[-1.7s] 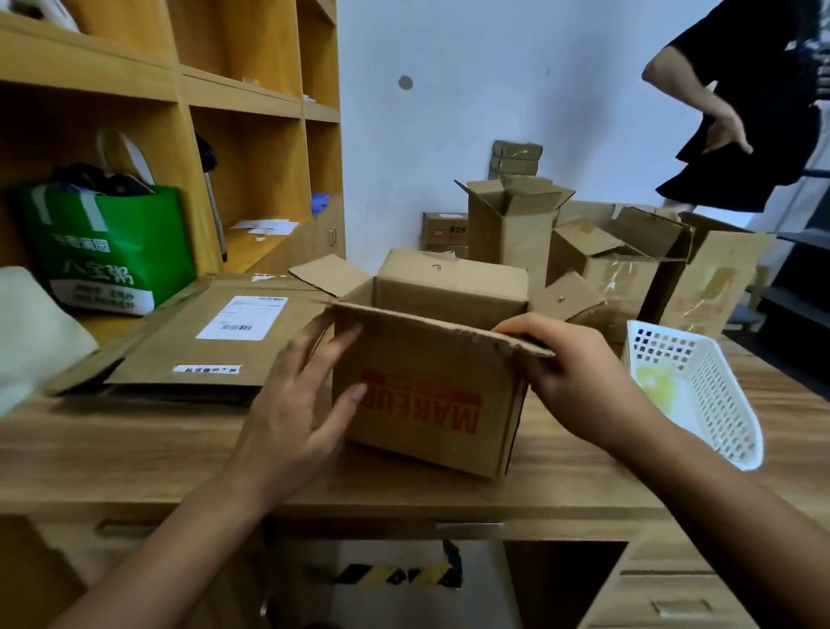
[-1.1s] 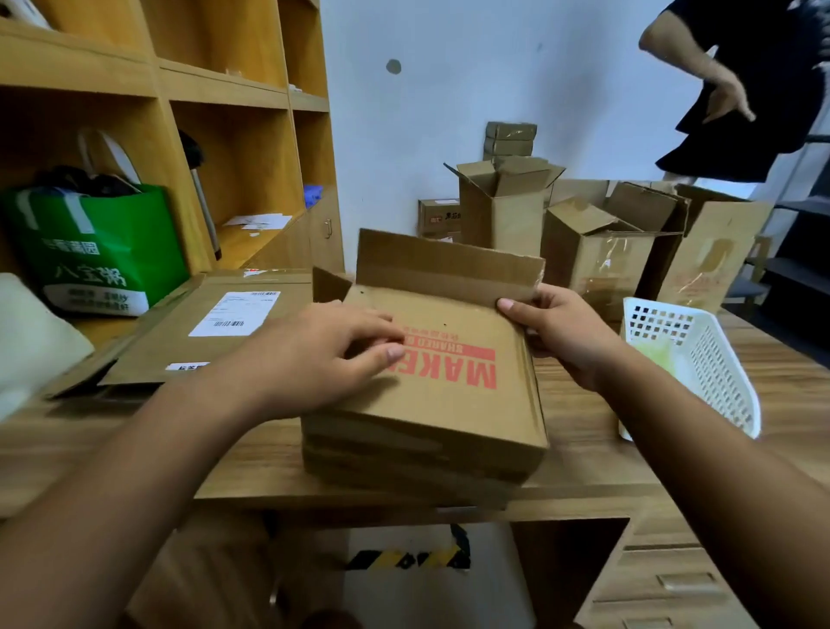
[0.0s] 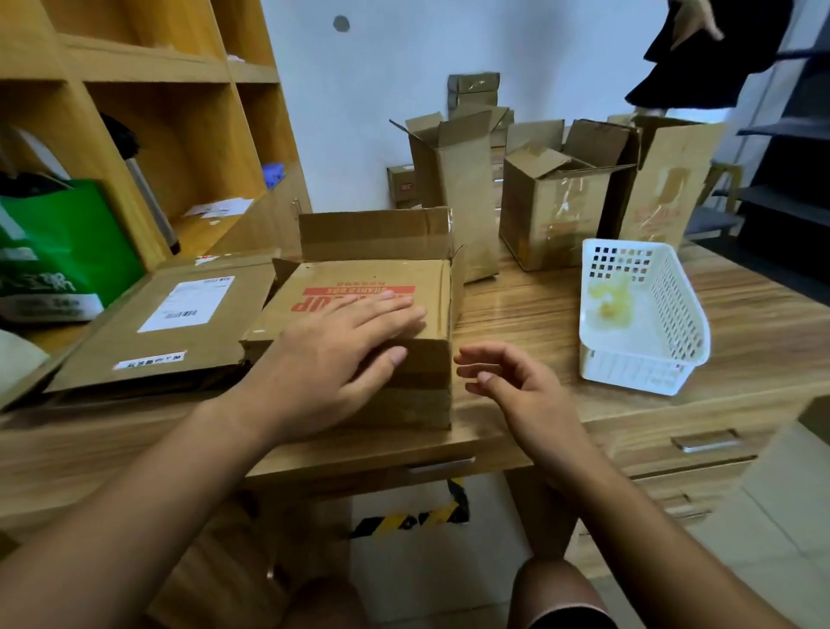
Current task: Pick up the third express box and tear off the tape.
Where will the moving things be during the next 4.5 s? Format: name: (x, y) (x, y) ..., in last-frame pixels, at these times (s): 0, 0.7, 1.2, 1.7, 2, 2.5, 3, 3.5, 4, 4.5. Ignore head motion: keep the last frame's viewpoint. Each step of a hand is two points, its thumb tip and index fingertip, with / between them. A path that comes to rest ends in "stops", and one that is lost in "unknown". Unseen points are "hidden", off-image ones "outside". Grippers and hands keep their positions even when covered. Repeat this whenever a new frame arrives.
cardboard box with red MAKEUP print: (363, 324) (374, 318) (374, 319) (375, 316) (376, 315) (377, 316) (378, 316) (378, 319) (366, 311) (373, 315)
left hand: (399, 345)/(419, 300) (432, 346)/(437, 297) (431, 345)/(434, 298) (430, 346)/(433, 299) (430, 346)/(435, 299) (431, 346)/(434, 299) (433, 345)/(436, 298) (432, 344)/(437, 297) (424, 331)/(431, 288) (422, 332)/(432, 292)
right hand: (483, 375)/(463, 350) (486, 359)/(474, 333) (487, 356)/(475, 332) (484, 355)/(475, 331) (483, 359)/(479, 336) (458, 351)/(464, 325) (473, 372)/(469, 339) (468, 398)/(460, 390) (465, 371)/(470, 319) (459, 384)/(448, 370)

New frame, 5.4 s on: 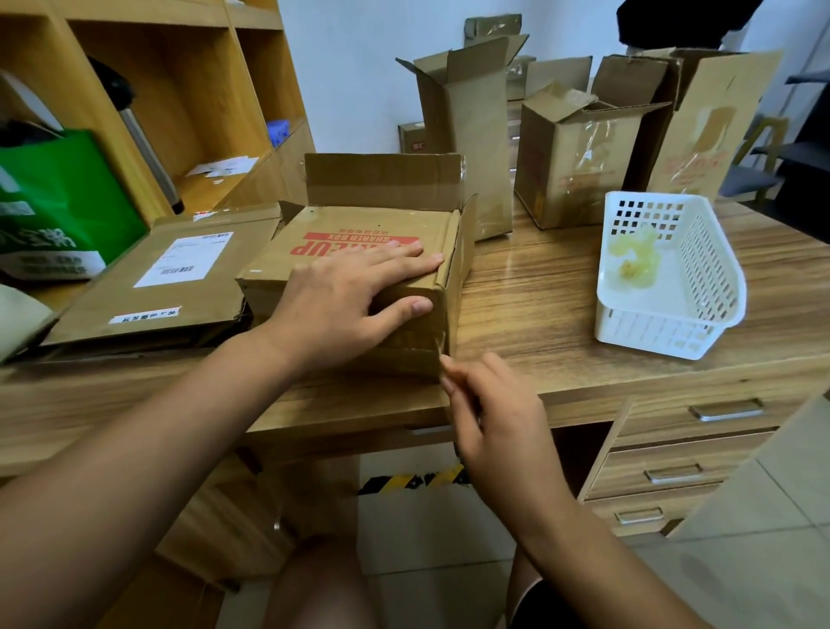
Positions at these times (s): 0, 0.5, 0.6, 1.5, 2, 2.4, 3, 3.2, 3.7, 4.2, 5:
strip of clear packing tape: (438, 350) (381, 375) (382, 371) (461, 352) (384, 361) (410, 353) (405, 342) (392, 352) (388, 354) (413, 347) (405, 335)
left hand: (426, 294)/(439, 245) (432, 291)/(442, 243) (433, 290)/(441, 240) (400, 307)/(429, 243) (412, 300)/(436, 236) (413, 302)/(416, 247) (383, 300)/(414, 236) (386, 298)/(417, 232) (387, 295)/(408, 240) (388, 299)/(408, 241) (396, 296)/(412, 239)
right hand: (449, 381)/(435, 362) (374, 432)/(364, 405) (383, 415)/(378, 397) (477, 355)/(481, 362) (385, 420)/(391, 426) (414, 373)/(436, 355) (417, 377)/(413, 362) (398, 388)/(399, 382) (387, 381)/(408, 373) (418, 351)/(428, 348) (421, 365)/(413, 326)

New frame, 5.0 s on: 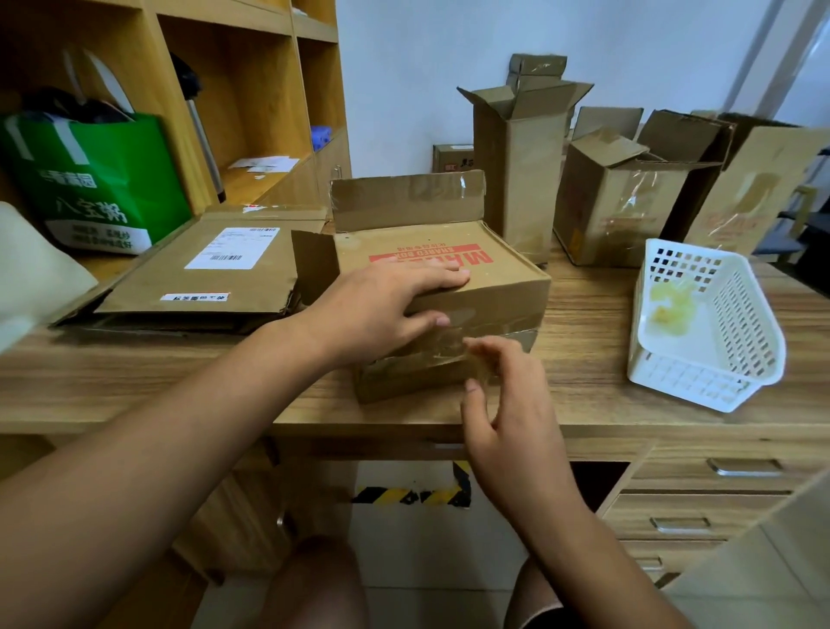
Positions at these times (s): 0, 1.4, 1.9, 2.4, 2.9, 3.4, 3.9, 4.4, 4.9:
strip of clear packing tape: (456, 350) (447, 342) (467, 347) (465, 361) (429, 379) (444, 369) (449, 395) (449, 411) (503, 390)
left hand: (450, 312)/(471, 261) (429, 308)/(456, 268) (431, 308)/(465, 268) (444, 307)/(475, 266) (456, 308)/(476, 267) (453, 317)/(474, 270) (463, 319)/(478, 272) (474, 321)/(477, 256) (459, 332)/(494, 281)
right hand: (469, 382)/(465, 343) (444, 348)/(451, 339) (468, 357)/(475, 346) (462, 367)/(470, 360) (402, 397)/(431, 362) (444, 379)/(450, 355) (444, 402)/(451, 389) (433, 420)/(454, 402) (491, 390)/(511, 379)

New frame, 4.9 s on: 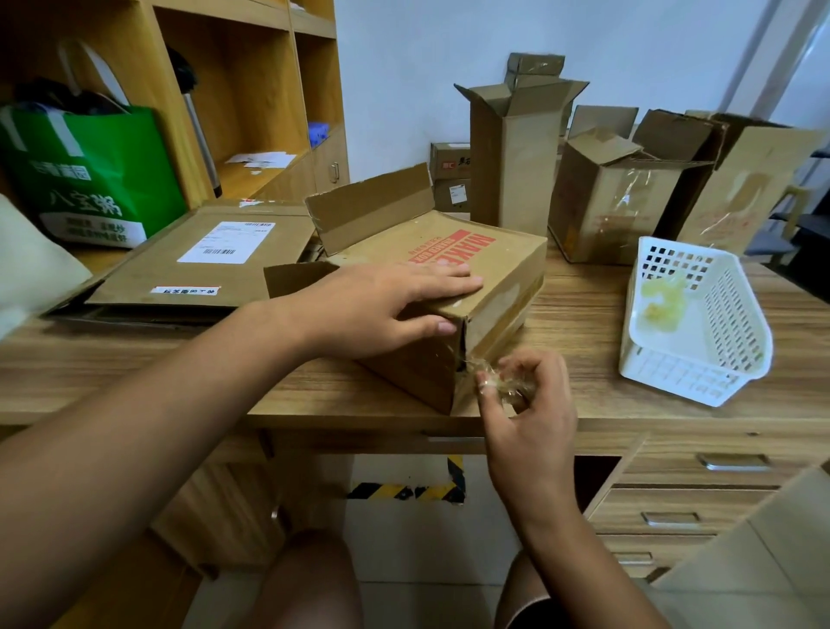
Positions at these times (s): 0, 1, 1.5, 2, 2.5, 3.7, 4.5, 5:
strip of clear packing tape: (495, 383) (439, 402) (470, 411) (486, 412) (429, 409) (414, 393) (469, 333) (551, 295)
left hand: (452, 325)/(488, 275) (476, 321)/(500, 270) (449, 316)/(479, 268) (455, 314)/(487, 270) (458, 312)/(492, 268) (417, 308)/(463, 276) (419, 310)/(466, 276) (421, 311)/(472, 276)
right hand: (483, 382)/(503, 371) (443, 425)/(434, 413) (445, 399)/(470, 389) (473, 395)/(482, 399) (426, 421)/(427, 422) (413, 412)/(408, 397) (464, 368)/(468, 308) (533, 327)/(540, 256)

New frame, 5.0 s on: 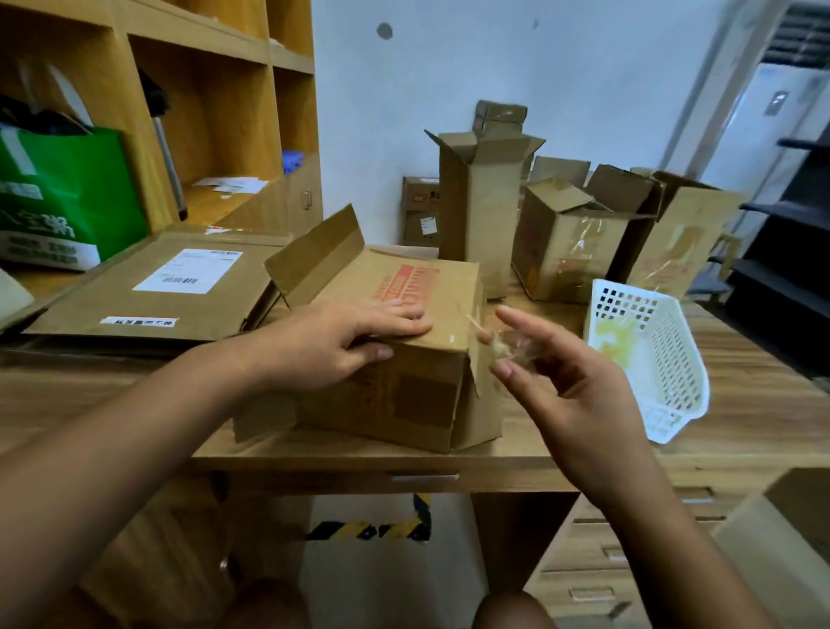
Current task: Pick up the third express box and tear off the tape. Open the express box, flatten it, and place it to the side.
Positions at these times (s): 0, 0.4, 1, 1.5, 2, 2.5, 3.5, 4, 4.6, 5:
strip of clear packing tape: (508, 344) (578, 311) (641, 302) (629, 332) (617, 348) (589, 336) stops
white plastic basket: (648, 357) (648, 357) (648, 357) (648, 357) (647, 360) (647, 359) (625, 358) stops
left hand: (387, 350)/(437, 317) (385, 355)/(437, 318) (383, 357)/(432, 316) (381, 356)/(428, 317) (381, 356)/(428, 316) (382, 356)/(427, 318) (384, 352)/(407, 322) (403, 361)/(433, 317) (389, 372)/(400, 342) (341, 362)/(349, 327)
right hand: (494, 370)/(500, 303) (559, 315)/(572, 303) (640, 296)/(630, 309) (613, 311)/(617, 315) (601, 331)/(618, 324) (612, 292)/(613, 282) (570, 372)/(552, 327) (558, 344)/(557, 304) (465, 334)/(448, 305) (455, 361)/(442, 322)

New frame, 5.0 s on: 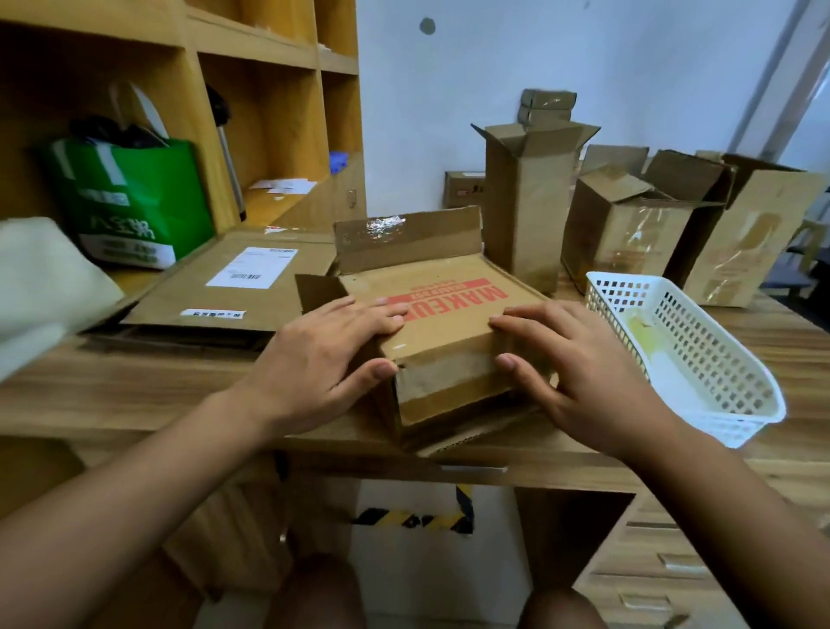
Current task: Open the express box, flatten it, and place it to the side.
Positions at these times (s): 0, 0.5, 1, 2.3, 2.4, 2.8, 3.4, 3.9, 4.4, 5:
cardboard box with red MAKEUP print: (434, 331) (437, 318) (446, 322) (449, 324) (450, 322) (448, 316) (449, 318) (451, 317) stops
left hand: (397, 351)/(402, 319) (369, 330)/(375, 283) (414, 393)/(408, 302) (403, 365)/(420, 305) (404, 360)/(424, 305) (407, 352)/(424, 302) (410, 343)/(426, 299) (413, 349)/(427, 301) (411, 355)/(425, 304) (417, 340)/(433, 305)
right hand: (506, 353)/(492, 315) (478, 370)/(465, 325) (504, 382)/(512, 295) (532, 372)/(521, 309) (532, 372)/(524, 306) (525, 393)/(562, 337) (483, 381)/(532, 334) (552, 405)/(535, 367) (556, 416)/(563, 360) (461, 459)/(440, 404)

